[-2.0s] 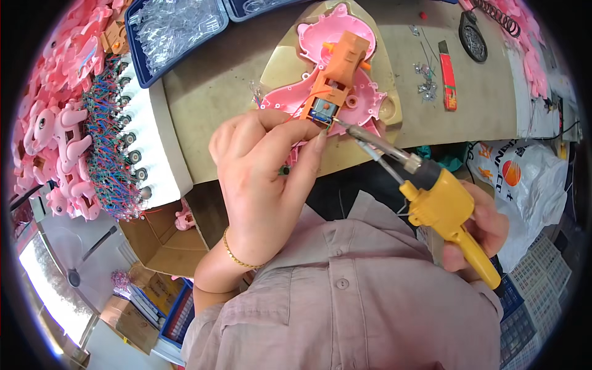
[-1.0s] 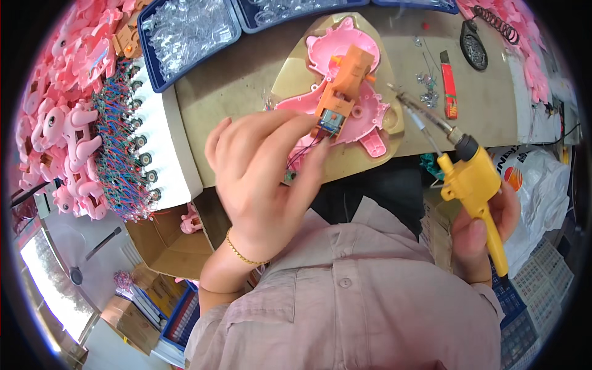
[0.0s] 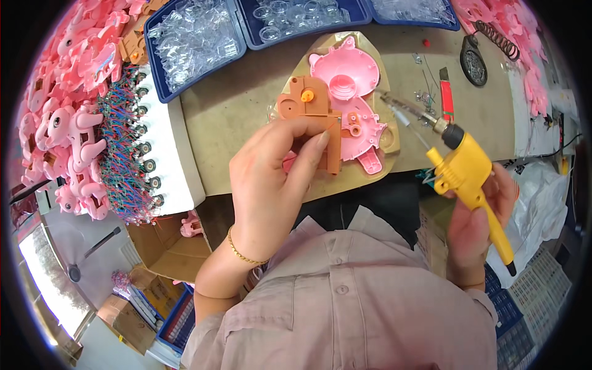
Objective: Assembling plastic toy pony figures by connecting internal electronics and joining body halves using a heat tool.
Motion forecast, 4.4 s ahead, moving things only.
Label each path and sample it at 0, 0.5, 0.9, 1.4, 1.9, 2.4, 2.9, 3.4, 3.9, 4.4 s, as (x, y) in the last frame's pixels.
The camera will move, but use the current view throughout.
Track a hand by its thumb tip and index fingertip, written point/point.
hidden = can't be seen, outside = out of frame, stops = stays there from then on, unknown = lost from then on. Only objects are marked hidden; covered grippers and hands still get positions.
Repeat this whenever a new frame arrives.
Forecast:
yellow soldering iron: (463, 167) (436, 198) (418, 208) (424, 203) (527, 149) (528, 84) stops
orange gearbox module: (313, 115) (314, 114) (312, 112) (311, 112) (301, 126) (324, 122) (291, 46) (333, 154) stops
wire harness with speaker and LEDs: hidden hidden hidden hidden hidden (282, 179) (196, 104) (280, 123) (280, 151) (285, 151)
left hand: (319, 140)/(319, 132) (329, 142)/(323, 143) (329, 142)/(324, 141) (329, 139)/(323, 140) (311, 151)/(307, 148) (237, 166)/(234, 157) (201, 107)/(197, 98) (283, 164)/(286, 136) (272, 168)/(278, 160) (281, 178)/(277, 156)
right hand: (481, 217)/(491, 157) (437, 263)/(475, 197) (433, 240)/(415, 195) (429, 250)/(461, 214) (534, 183)/(540, 146) (504, 123)/(492, 110) (321, 35)/(314, 25) (320, 149)/(276, 104) (302, 157)/(288, 146) (306, 157)/(310, 149)

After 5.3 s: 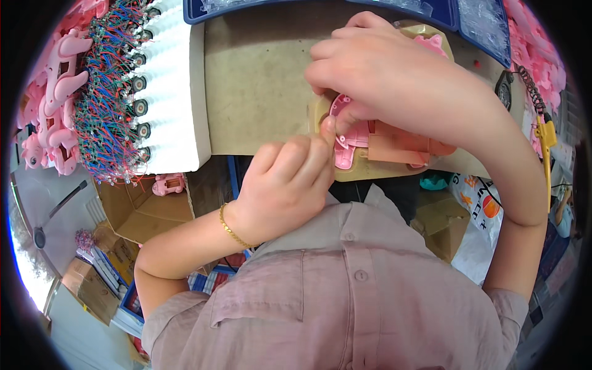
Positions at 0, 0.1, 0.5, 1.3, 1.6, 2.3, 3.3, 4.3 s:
orange gearbox module: (405, 145) (405, 145) (405, 139) (385, 173) stops
wire harness with speaker and LEDs: (363, 88) (366, 84) (377, 67) (373, 63) (366, 91) (385, 72) (394, 86) (392, 90)
left hand: (318, 155)/(331, 124) (316, 151)/(330, 122) (367, 87)/(364, 69) (404, 69)/(397, 64) (352, 50)/(365, 60) (390, 84)/(390, 88) (385, 90)/(379, 78) (390, 91)/(387, 77)
right hand: (343, 120)/(344, 92) (346, 118)/(347, 92) (445, 129)/(447, 115) (417, 54)/(412, 44) (432, 94)/(432, 85) (441, 49)/(430, 26) (392, 120)/(389, 107) (396, 118)/(389, 103)

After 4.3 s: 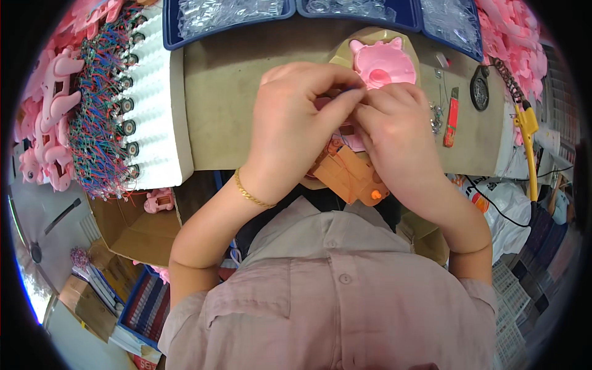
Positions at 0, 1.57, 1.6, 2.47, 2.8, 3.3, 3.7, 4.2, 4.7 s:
orange gearbox module: (352, 176) (367, 126) stops
wire harness with speaker and LEDs: (356, 96) (308, 86) (308, 86) (317, 87) (316, 109) (319, 100) (349, 121) (353, 128) (349, 124)
left hand: (352, 97)/(349, 84) (321, 148)/(337, 114) (333, 145)/(349, 111) (331, 93)/(301, 89) (309, 116)/(309, 94) (326, 144)/(340, 120) (338, 135)/(341, 117) (331, 155)/(346, 137) (327, 155)/(344, 130)
right hand: (364, 123)/(355, 109) (398, 150)/(403, 102) (398, 150)/(403, 104) (359, 65)/(354, 48) (388, 147)/(394, 135) (307, 63)/(314, 42) (397, 60)/(366, 40) (390, 87)/(388, 67) (383, 86)/(387, 74)

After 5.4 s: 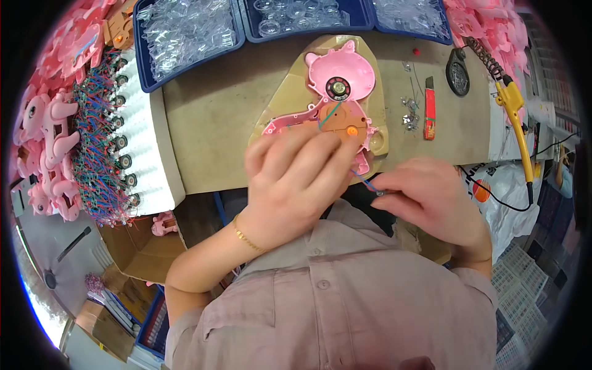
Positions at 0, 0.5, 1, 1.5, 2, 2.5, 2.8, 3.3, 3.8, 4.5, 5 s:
wire harness with speaker and LEDs: (324, 125) (311, 136) (311, 135) (308, 138) (311, 139) (309, 139) (306, 138) (300, 136) stops
pink pony body half with legs and blue linkage: hidden hidden hidden hidden hidden hidden hidden (73, 40) (56, 83) (298, 91) (138, 143)
clear plastic dome: hidden hidden hidden hidden hidden hidden hidden (405, 54) (402, 154) (387, 149) (387, 149)
left hand: (327, 163)/(341, 139) (309, 170)/(319, 150) (321, 176)/(338, 156) (322, 182)/(331, 166) (325, 186)/(332, 169) (325, 187)/(335, 163) (324, 195)/(347, 169) (105, 36)/(103, 24) (40, 102)/(45, 73) (163, 131)/(227, 86) (189, 168)/(161, 111)
right hand: (385, 192)/(384, 178) (395, 148)/(400, 147) (394, 152)/(391, 149) (381, 132)/(378, 123) (381, 142)/(380, 132) (383, 120)/(383, 109) (332, 6)/(334, 2) (393, 59)/(392, 38) (398, 167)/(400, 132) (456, 35)/outside (400, 125)/(389, 114)

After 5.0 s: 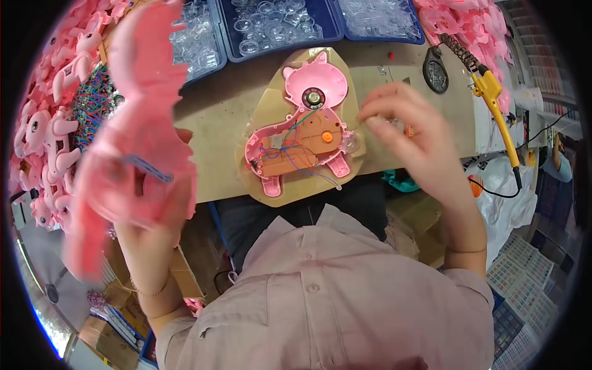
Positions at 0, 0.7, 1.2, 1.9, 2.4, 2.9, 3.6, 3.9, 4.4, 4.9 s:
wire harness with speaker and LEDs: (278, 142) (278, 142) (287, 146) (278, 160) (278, 158) (300, 154) (296, 136) (299, 143) hidden hidden
pink pony body half with legs and blue linkage: (139, 153) (189, 142) (227, 123) (269, 133) (268, 136) (278, 120) (335, 114) (331, 117) (284, 148) (284, 115)
left hand: (183, 174)/(158, 125) (182, 171)/(203, 128) (222, 148)/(225, 127) (277, 170)/(262, 148) (276, 175)/(264, 153) (269, 174)/(269, 140) (288, 152)/(281, 131) (289, 175)/(290, 149) (294, 186)/(290, 164) (293, 190)/(299, 162)
right hand: (373, 124)/(363, 115) (377, 151)/(361, 140) (317, 186)/(314, 171) (296, 165)/(289, 155) (291, 166)/(294, 157) (348, 131)/(347, 106) (331, 137)/(302, 106) (330, 141)/(306, 112) (338, 130)/(330, 123) (335, 162)/(339, 145)

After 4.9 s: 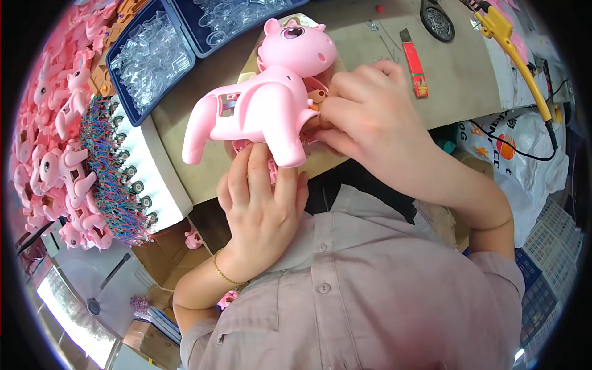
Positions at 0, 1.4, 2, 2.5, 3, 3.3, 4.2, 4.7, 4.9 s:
pink pony body half with legs and blue linkage: (264, 100) (267, 122) (274, 125) (272, 121) (266, 93) (295, 99) (295, 97) (293, 96) (287, 107)
left hand: (291, 175)/(287, 145) (292, 185)/(299, 153) (298, 168)/(305, 137) (259, 187)/(247, 163) (287, 153)/(237, 69) (293, 162)/(293, 89) (309, 151)/(292, 98) (296, 146)/(268, 90) (301, 153)/(266, 101)
right hand: (328, 138)/(324, 119) (255, 124)/(243, 118) (305, 142)/(245, 105) (309, 137)/(249, 112) (314, 133)/(277, 106) (356, 149)/(347, 157) (259, 28)/(269, 28) (297, 66)/(293, 29) (296, 86)/(283, 24)

